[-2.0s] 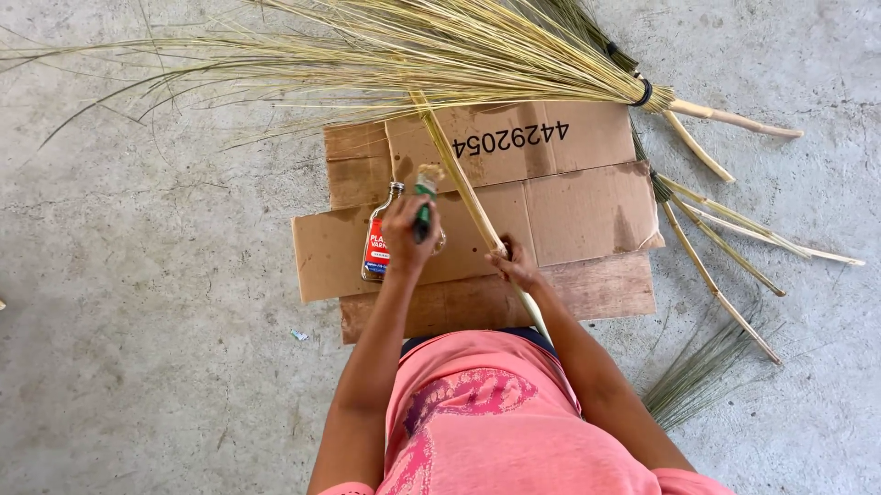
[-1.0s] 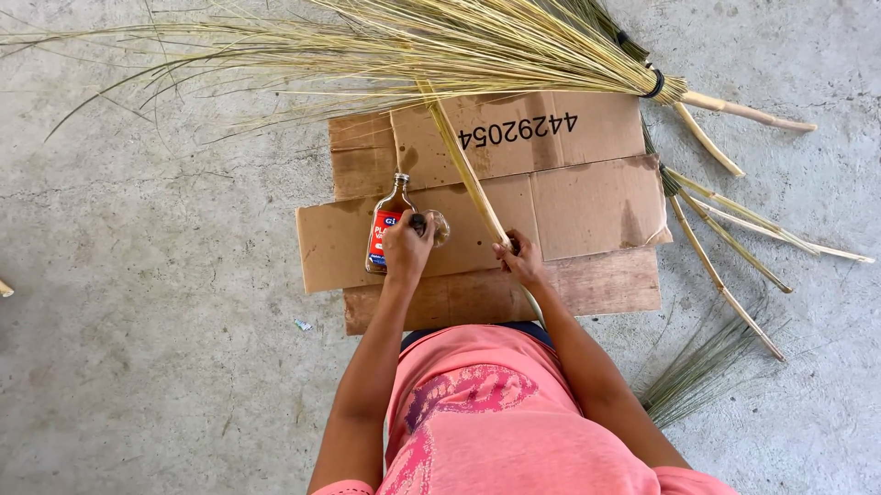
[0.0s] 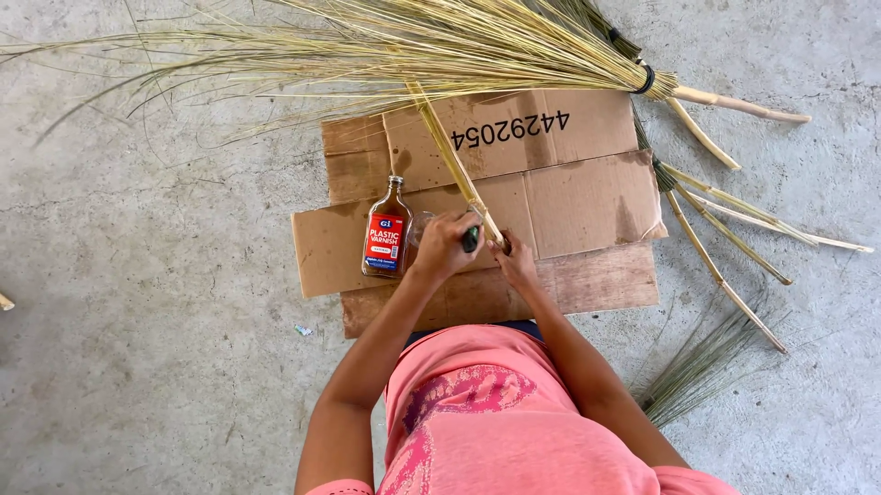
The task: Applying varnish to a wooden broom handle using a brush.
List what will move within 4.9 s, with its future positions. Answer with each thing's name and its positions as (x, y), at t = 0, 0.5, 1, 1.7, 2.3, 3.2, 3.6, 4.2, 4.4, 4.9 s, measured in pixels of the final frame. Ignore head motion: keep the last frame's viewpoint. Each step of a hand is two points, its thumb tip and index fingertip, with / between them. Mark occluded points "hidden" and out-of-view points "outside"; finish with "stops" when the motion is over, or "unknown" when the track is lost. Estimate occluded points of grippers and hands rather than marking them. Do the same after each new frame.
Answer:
green-handled paintbrush: (471, 237) (498, 195) (460, 194) (466, 229) (446, 212) (453, 208) (458, 218) (456, 219) (473, 226) (461, 232)
left hand: (482, 230)/(477, 230) (501, 197)/(496, 192) (470, 189)/(466, 187) (477, 228)/(472, 230) (454, 212)/(449, 211) (462, 204)/(458, 201) (466, 215)/(462, 213) (467, 219)/(461, 214) (485, 234)/(480, 227) (471, 232)/(466, 227)
right hand: (488, 241)/(494, 238) (488, 238)/(497, 231) (498, 233)/(494, 242) (508, 224)/(496, 244) (505, 227)/(495, 240) (479, 249)/(477, 242) (487, 234)/(491, 240) (491, 236)/(490, 234) (483, 246)/(492, 237) (491, 231)/(489, 235)

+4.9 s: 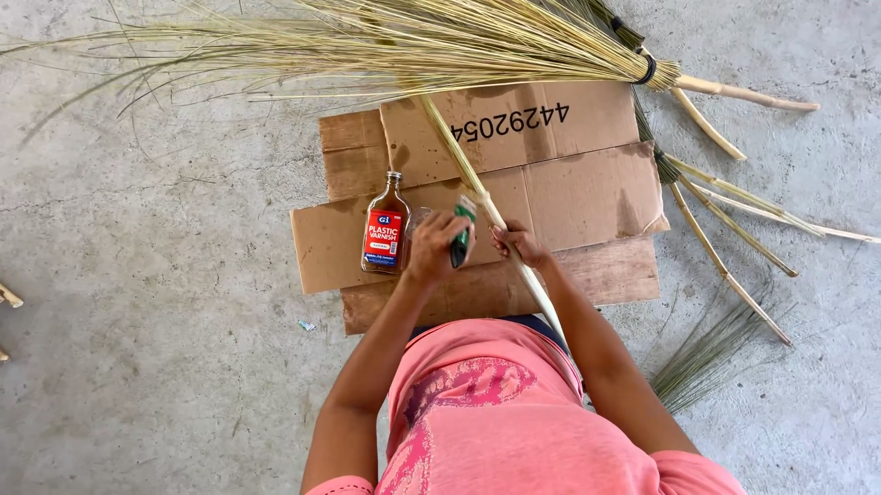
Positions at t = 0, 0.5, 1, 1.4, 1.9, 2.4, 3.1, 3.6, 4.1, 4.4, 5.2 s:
green-handled paintbrush: (463, 228) (463, 217) (457, 209) (422, 228) (419, 221) (416, 225) (465, 227) (472, 229) (469, 225) (453, 197) (462, 204)
left hand: (473, 228)/(468, 223) (472, 216)/(467, 211) (465, 213)/(463, 206) (431, 224)/(418, 229) (428, 214)/(416, 221) (423, 218)/(413, 229) (477, 228)/(470, 222) (484, 231)/(477, 227) (482, 224)/(477, 225) (462, 198)/(458, 194) (469, 201)/(467, 198)

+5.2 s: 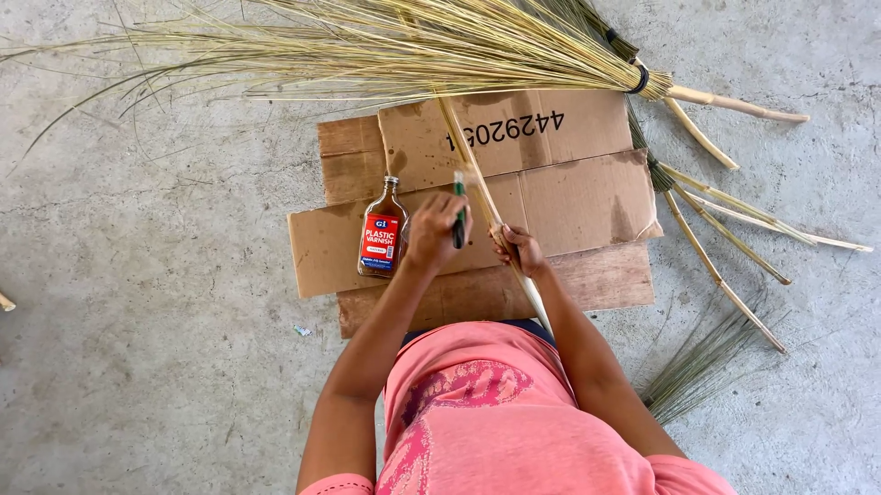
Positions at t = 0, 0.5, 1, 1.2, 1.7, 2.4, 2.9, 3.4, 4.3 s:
green-handled paintbrush: (460, 209) (441, 186) (442, 195) (434, 195) (445, 211) (461, 235) (475, 239) (481, 214) (514, 186)
left hand: (467, 206)/(465, 203) (449, 183)/(446, 179) (449, 192)/(444, 189) (442, 191)/(437, 187) (453, 207)/(449, 200) (470, 230)/(467, 227) (487, 235)/(481, 229) (488, 208)/(487, 198) (510, 180)/(500, 169)
right hand: (505, 223)/(490, 234) (503, 228)/(490, 235) (491, 237)/(497, 231) (493, 234)/(497, 227) (491, 228)/(490, 215) (490, 228)/(488, 211) (487, 223)/(491, 210) (492, 224)/(503, 214) (493, 228)/(503, 222)

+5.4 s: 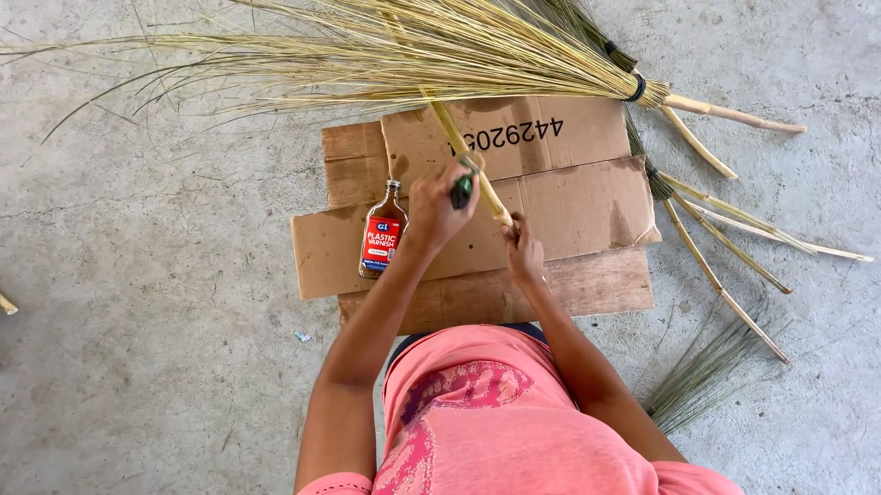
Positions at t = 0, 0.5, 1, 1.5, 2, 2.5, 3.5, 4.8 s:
green-handled paintbrush: (464, 183) (477, 207) (472, 201) (408, 223) (420, 227) (409, 227) (499, 219) (470, 212)
left hand: (476, 178)/(466, 179) (489, 199)/(481, 198) (483, 195)/(475, 195) (422, 206)/(412, 219) (429, 223)/(418, 223) (420, 219)/(408, 225) (506, 212)/(498, 205) (485, 210)/(478, 210)
right hand: (503, 227)/(513, 215) (505, 216)/(512, 202) (504, 214)/(513, 199) (501, 212)/(505, 210) (500, 213)/(504, 210) (501, 221)/(509, 210) (504, 231)/(510, 209) (506, 216)/(497, 229)

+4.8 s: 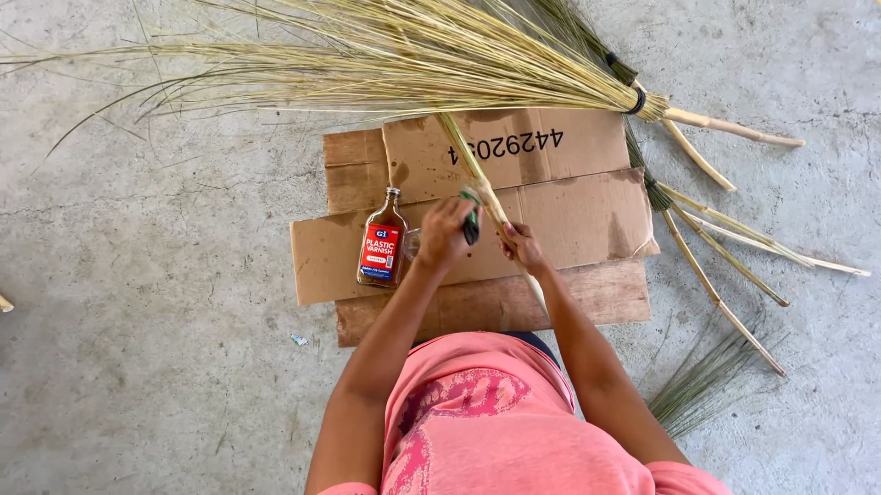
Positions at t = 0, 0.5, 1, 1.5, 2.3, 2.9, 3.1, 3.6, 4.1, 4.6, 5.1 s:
green-handled paintbrush: (471, 216) (457, 203) (451, 220) (478, 247) (482, 244) (454, 221) (474, 251) (463, 239) (446, 237) (395, 228) (408, 254)
broom with long wooden handle and green bristles: (508, 232) (507, 235) (503, 239) (503, 247) (503, 251) (500, 261) (495, 260) (484, 261) (485, 256) stops
left hand: (485, 214)/(479, 214) (471, 204)/(462, 197) (459, 215)/(453, 215) (487, 238)/(480, 240) (490, 241)/(483, 239) (462, 219)/(458, 214) (481, 244)/(476, 244) (475, 236)/(468, 234) (459, 231)/(455, 225) (409, 212)/(411, 212) (416, 248)/(412, 244)
right hand: (506, 221)/(497, 233) (496, 233)/(501, 225) (508, 221)/(495, 238) (508, 226)/(495, 242) (505, 229)/(493, 244) (497, 263)/(492, 268) (487, 261)/(482, 253) (472, 265)/(485, 247) (470, 260)/(484, 248) (464, 262)/(477, 251) (470, 254)/(484, 252)

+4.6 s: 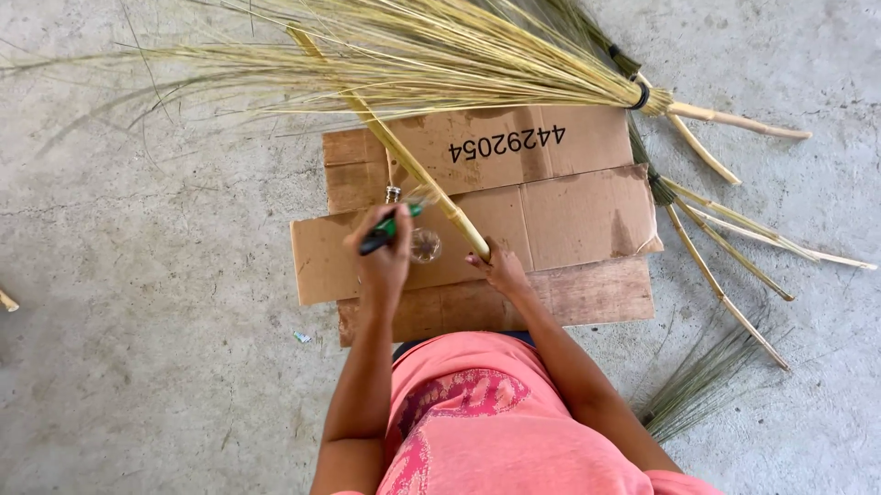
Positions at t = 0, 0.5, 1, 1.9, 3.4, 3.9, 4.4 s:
green-handled paintbrush: (392, 226) (400, 250) (392, 249) (368, 238) (383, 224) stops
broom with long wooden handle and green bristles: (486, 254) (486, 248) (482, 243) (478, 222) (490, 241) (487, 229) (490, 237)
small clear plastic cup: (424, 245) (424, 245) (424, 245) (411, 242) (428, 224) stops
left hand: (407, 209)/(410, 208) (415, 243)/(412, 239) (404, 269)/(390, 242) (408, 255)/(357, 241) (522, 284)/(533, 268) (528, 247)/(535, 230) (481, 238)/(495, 217)
right hand: (465, 256)/(478, 246) (471, 248)/(485, 247) (469, 243)/(480, 240) (447, 199)/(464, 200) (439, 199)/(459, 199) (427, 169)/(447, 172) (431, 167)/(441, 172)

